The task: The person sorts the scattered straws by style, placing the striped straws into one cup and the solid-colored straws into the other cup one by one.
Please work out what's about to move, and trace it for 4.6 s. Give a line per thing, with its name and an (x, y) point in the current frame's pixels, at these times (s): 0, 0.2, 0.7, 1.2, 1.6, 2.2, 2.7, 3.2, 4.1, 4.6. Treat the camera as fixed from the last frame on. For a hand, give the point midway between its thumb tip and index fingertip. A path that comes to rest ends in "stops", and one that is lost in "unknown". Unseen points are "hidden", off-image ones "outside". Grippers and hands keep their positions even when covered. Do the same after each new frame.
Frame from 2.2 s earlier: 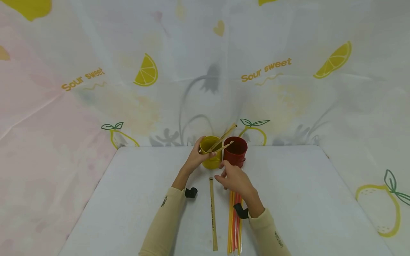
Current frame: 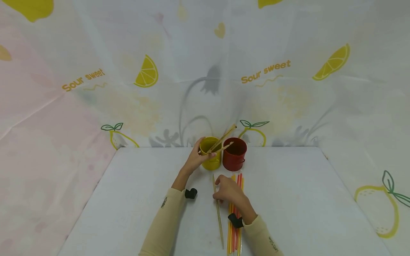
brown paper-wrapped straw: (218, 212) (220, 209) (224, 195) (226, 174) (230, 154) (235, 140) (229, 140) (222, 142) (221, 145) (222, 147)
right hand: (211, 193) (212, 191) (217, 179) (222, 164) (227, 149) (236, 139) (229, 141) (224, 141) (219, 147) (219, 152)

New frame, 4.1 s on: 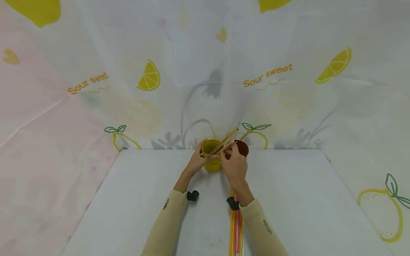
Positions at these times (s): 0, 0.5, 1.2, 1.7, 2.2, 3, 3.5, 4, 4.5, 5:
left hand: (208, 148) (208, 148) (207, 149) (207, 149) (207, 149) (207, 149) (208, 148) (206, 148) (198, 157) (210, 180)
right hand: (221, 150) (221, 155) (231, 149) (234, 147) (235, 149) stops

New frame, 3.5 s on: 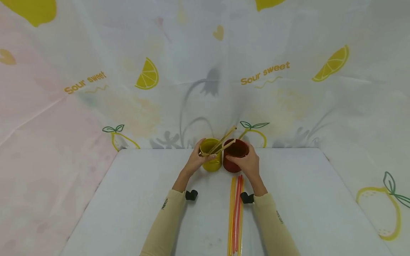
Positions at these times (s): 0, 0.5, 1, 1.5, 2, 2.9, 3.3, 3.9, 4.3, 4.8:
yellow plastic straw: (231, 216) (231, 216) (231, 216) (231, 216) (231, 216) (230, 216) (229, 216) (227, 216) (226, 208) (221, 211)
left hand: (206, 147) (205, 147) (197, 156) (208, 178) (223, 197) (227, 207) (229, 207) (230, 207) (226, 201) (224, 204)

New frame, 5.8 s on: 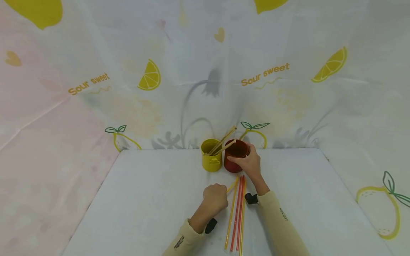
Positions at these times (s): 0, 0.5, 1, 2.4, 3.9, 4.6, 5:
yellow plastic straw: (212, 203) (207, 193) (223, 168) (234, 156) (238, 157) stops
left hand: (219, 202) (211, 191) (222, 163) (231, 156) (229, 201) (229, 204) (229, 206)

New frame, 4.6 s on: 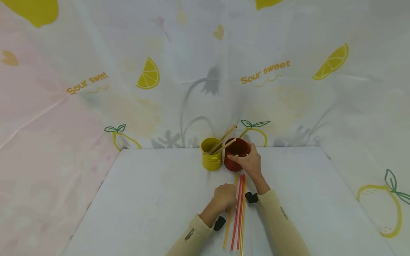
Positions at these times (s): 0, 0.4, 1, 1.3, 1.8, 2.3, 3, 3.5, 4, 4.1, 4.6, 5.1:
yellow plastic straw: (231, 213) (227, 213) (218, 201) (216, 197) (221, 176) (223, 152) (222, 148) (232, 156) (240, 154) (243, 153) (247, 153) (247, 152)
left hand: (230, 204) (230, 205) (219, 196) (218, 192) (219, 174) (219, 152) (222, 151) (229, 156) (236, 156) (239, 157) (240, 160) (233, 178)

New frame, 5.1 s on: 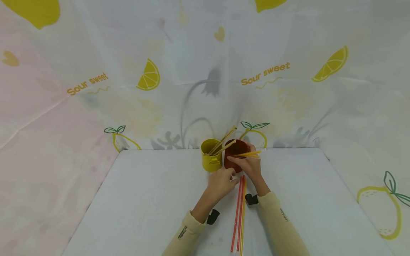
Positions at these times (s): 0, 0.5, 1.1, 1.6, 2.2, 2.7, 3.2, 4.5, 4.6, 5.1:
red plastic straw: (237, 214) (237, 214) (237, 214) (237, 215) (233, 214) (227, 212) (220, 209) (229, 166) (229, 162) (234, 150)
left hand: (233, 179) (234, 201) (234, 209) (232, 209) (232, 209) (227, 207) (220, 205) (226, 165) (227, 161) (234, 153)

